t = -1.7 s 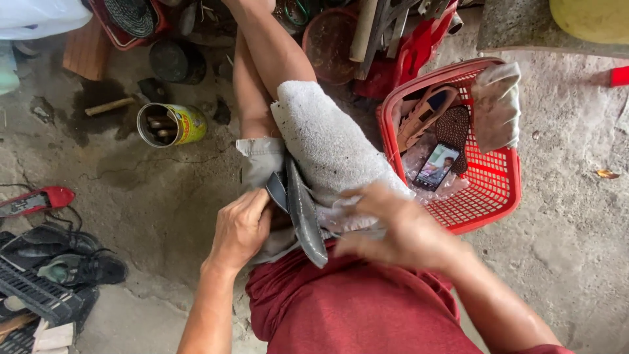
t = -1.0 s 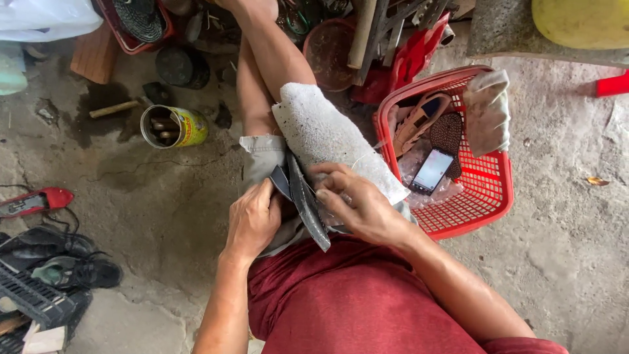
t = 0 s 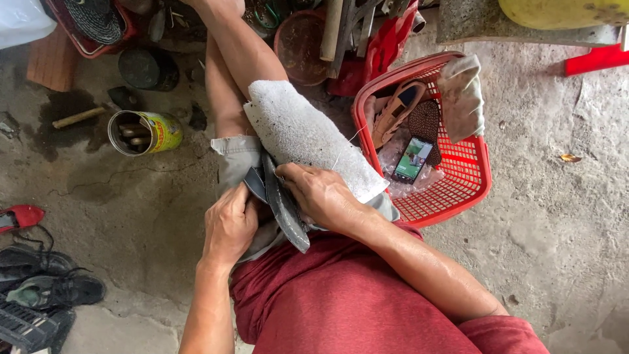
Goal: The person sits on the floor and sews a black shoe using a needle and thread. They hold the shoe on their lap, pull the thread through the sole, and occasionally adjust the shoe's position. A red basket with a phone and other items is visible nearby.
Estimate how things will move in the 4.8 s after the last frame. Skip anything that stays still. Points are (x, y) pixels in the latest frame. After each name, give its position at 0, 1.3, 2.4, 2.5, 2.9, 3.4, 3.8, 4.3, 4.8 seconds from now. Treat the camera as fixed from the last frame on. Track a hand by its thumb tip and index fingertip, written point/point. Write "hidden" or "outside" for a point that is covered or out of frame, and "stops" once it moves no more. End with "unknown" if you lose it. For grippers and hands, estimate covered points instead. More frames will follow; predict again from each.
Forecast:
black flip-flop sandal: (280, 204) (277, 205) (290, 192) stops
sewing awl with wooden handle: hidden (225, 224) (248, 204) (248, 204) (252, 203) (258, 207) (256, 214) (261, 207) (261, 209)
white thread: (340, 155) (338, 162) (350, 166) (350, 166) (347, 167) hidden hidden hidden hidden
left hand: (248, 199)/(257, 189) (255, 214)/(232, 224) (255, 197)/(259, 188) (255, 200)/(262, 190) (259, 198)/(264, 192) (265, 200)/(266, 202) (274, 213)/(273, 211) (269, 204)/(270, 214) (270, 200)/(270, 220)
right hand: (287, 182)/(277, 173) (299, 196)/(291, 202) (302, 223)/(294, 185) (303, 222)/(294, 184) (304, 221)/(294, 183) (302, 219)/(296, 182) (303, 217)/(295, 180) (300, 217)/(295, 184) (299, 218)/(294, 188)

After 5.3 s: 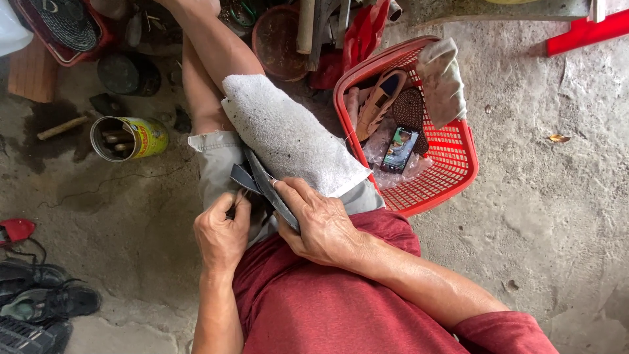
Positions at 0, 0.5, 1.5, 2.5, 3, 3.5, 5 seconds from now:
sewing awl with wooden handle: (234, 206) (232, 205) (246, 203) (226, 209) (216, 220) (233, 214) (247, 207)
white thread: hidden hidden hidden (237, 202) hidden hidden (277, 173)
left hand: (239, 196)/(238, 217) (242, 190)/(247, 193) (242, 195)/(248, 203) (235, 213)/(242, 210) (230, 206)/(214, 183) (239, 201)/(238, 196) (252, 210)/(250, 207)
right hand: (280, 218)/(274, 186) (282, 216)/(279, 187) (283, 215)/(282, 184) (277, 232)/(290, 192) (283, 256)/(291, 200) (285, 253)/(291, 203) (288, 177)/(300, 185)

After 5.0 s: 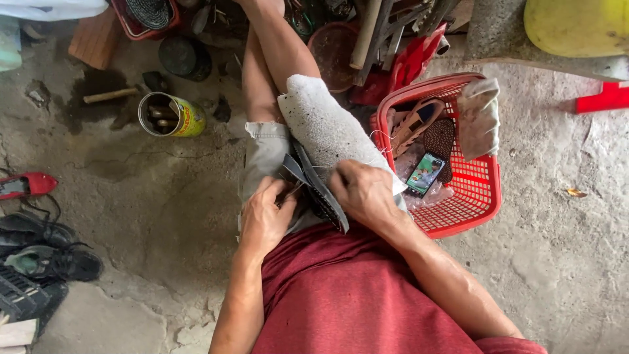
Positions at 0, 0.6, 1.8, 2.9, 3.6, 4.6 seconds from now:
black flip-flop sandal: (316, 189) (316, 188) (324, 187) (329, 184) (341, 175) (348, 176)
sewing awl with wooden handle: (287, 195) (279, 194) (290, 189) (298, 183) (302, 176) (323, 173)
white thread: (322, 168) hidden (340, 186) (344, 181) hidden (331, 164)
left hand: (292, 199)/(289, 196) (296, 192)/(295, 188) (298, 190)/(308, 188) (308, 180)/(315, 188) (296, 187)/(305, 180) (315, 193)/(329, 173)
right hand: (332, 173)/(342, 183) (337, 205)/(326, 175) (318, 227)/(331, 187) (326, 217)/(338, 183) (341, 190)/(345, 172) (363, 172)/(374, 180)

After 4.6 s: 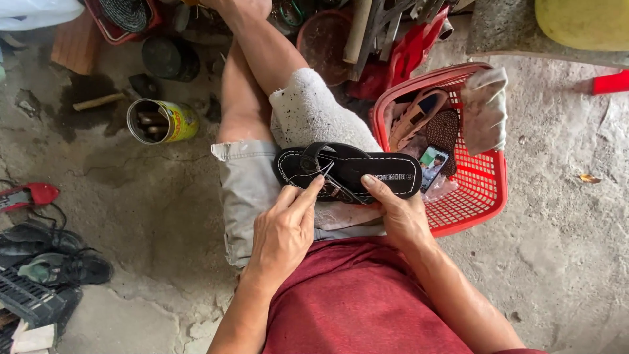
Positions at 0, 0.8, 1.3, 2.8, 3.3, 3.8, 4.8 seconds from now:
black flip-flop sandal: (347, 175) (343, 178) (309, 202) (295, 210) (294, 210) (294, 211) (302, 208)
sewing awl with wooden handle: (318, 178) (313, 176) hidden hidden hidden hidden (230, 219)
white thread: (327, 168) (321, 168) (349, 197) (365, 171) (363, 172) (363, 172) (373, 175)
left hand: (311, 200)/(325, 178) (303, 194)/(319, 177) (271, 206)/(285, 201) (262, 206)/(263, 207) (262, 206)/(266, 204) (262, 205)/(267, 202) (259, 214)/(235, 221)
right hand: (363, 171)/(375, 177) (353, 182)/(366, 185) (315, 223)/(312, 189) (316, 213)/(318, 208) (316, 198)/(307, 183) (316, 203)/(303, 183) (322, 207)/(317, 203)

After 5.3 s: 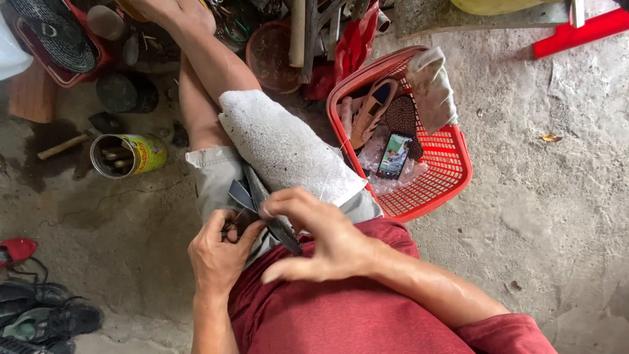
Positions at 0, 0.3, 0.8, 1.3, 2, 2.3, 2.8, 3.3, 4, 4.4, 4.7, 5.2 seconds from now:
black flip-flop sandal: (265, 208) (289, 193) (290, 189) (289, 190) (276, 196) (275, 195) (274, 195) (275, 198) (276, 197) (275, 203) (276, 204) (283, 197)
sewing awl with wooden handle: (234, 222) (251, 211) (255, 204) (254, 206) (256, 202) (252, 205) (242, 220) (208, 225) (244, 212) (248, 215) (248, 219) (263, 211)
white thread: (265, 210) (264, 193) (265, 188) (266, 188) (267, 193) (262, 197) (253, 204) (251, 204) hidden hidden hidden hidden
left hand: (261, 225)/(237, 222) (262, 218)/(242, 229) (257, 213)/(254, 224) (259, 212)/(261, 220) (257, 204)/(254, 203) (261, 202)/(252, 207) (238, 229)/(244, 229) (217, 218)/(223, 220) (257, 207)/(250, 198) (254, 215)/(255, 213) (258, 214)/(264, 210) (264, 211)/(273, 201)
right hand: (270, 280)/(266, 212) (309, 210)/(299, 177) (312, 200)/(309, 198) (312, 201)/(304, 193) (291, 220)/(285, 193) (290, 218)/(284, 192) (291, 220)/(288, 191) (287, 223)/(286, 196) (291, 220)/(289, 200) (289, 257)/(294, 207) (342, 166)/(346, 179) (296, 219)/(294, 188)

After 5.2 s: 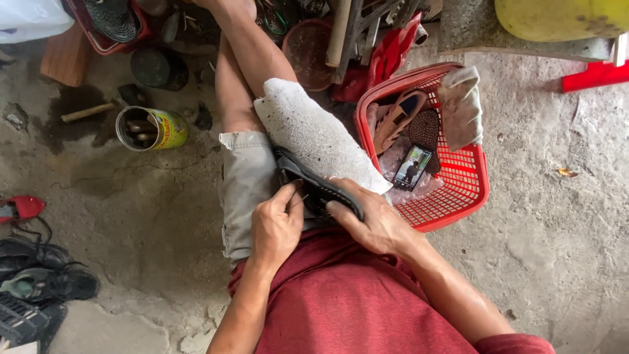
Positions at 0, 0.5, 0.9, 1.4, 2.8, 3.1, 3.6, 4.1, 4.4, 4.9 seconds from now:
black flip-flop sandal: (316, 187) (326, 181) (330, 181) (329, 180) (293, 184) (291, 194) (293, 196) (283, 202) (290, 202) (291, 203)
sewing awl with wooden handle: (293, 198) (304, 185) (307, 185) (309, 180) hidden hidden hidden hidden hidden hidden
white thread: hidden hidden (312, 178) (313, 173) (300, 177) (300, 191) (302, 193) (329, 187) (305, 183) (294, 187)
left hand: (294, 198)/(304, 189) (302, 198)/(306, 182) (296, 213)/(306, 191) (298, 202)/(313, 183) (261, 215)/(271, 196) (258, 206)/(268, 196) (261, 198)/(268, 197) (255, 202)/(264, 203) (259, 201)/(265, 204) (261, 202)/(263, 213)
right hand: (328, 209)/(326, 179) (355, 187)/(352, 198) (354, 188)/(355, 190) (357, 186)/(356, 186) (307, 223)/(299, 183) (305, 237)/(301, 189) (289, 251)/(299, 194) (369, 171)/(372, 165) (321, 192)/(313, 178) (304, 197)/(304, 200)

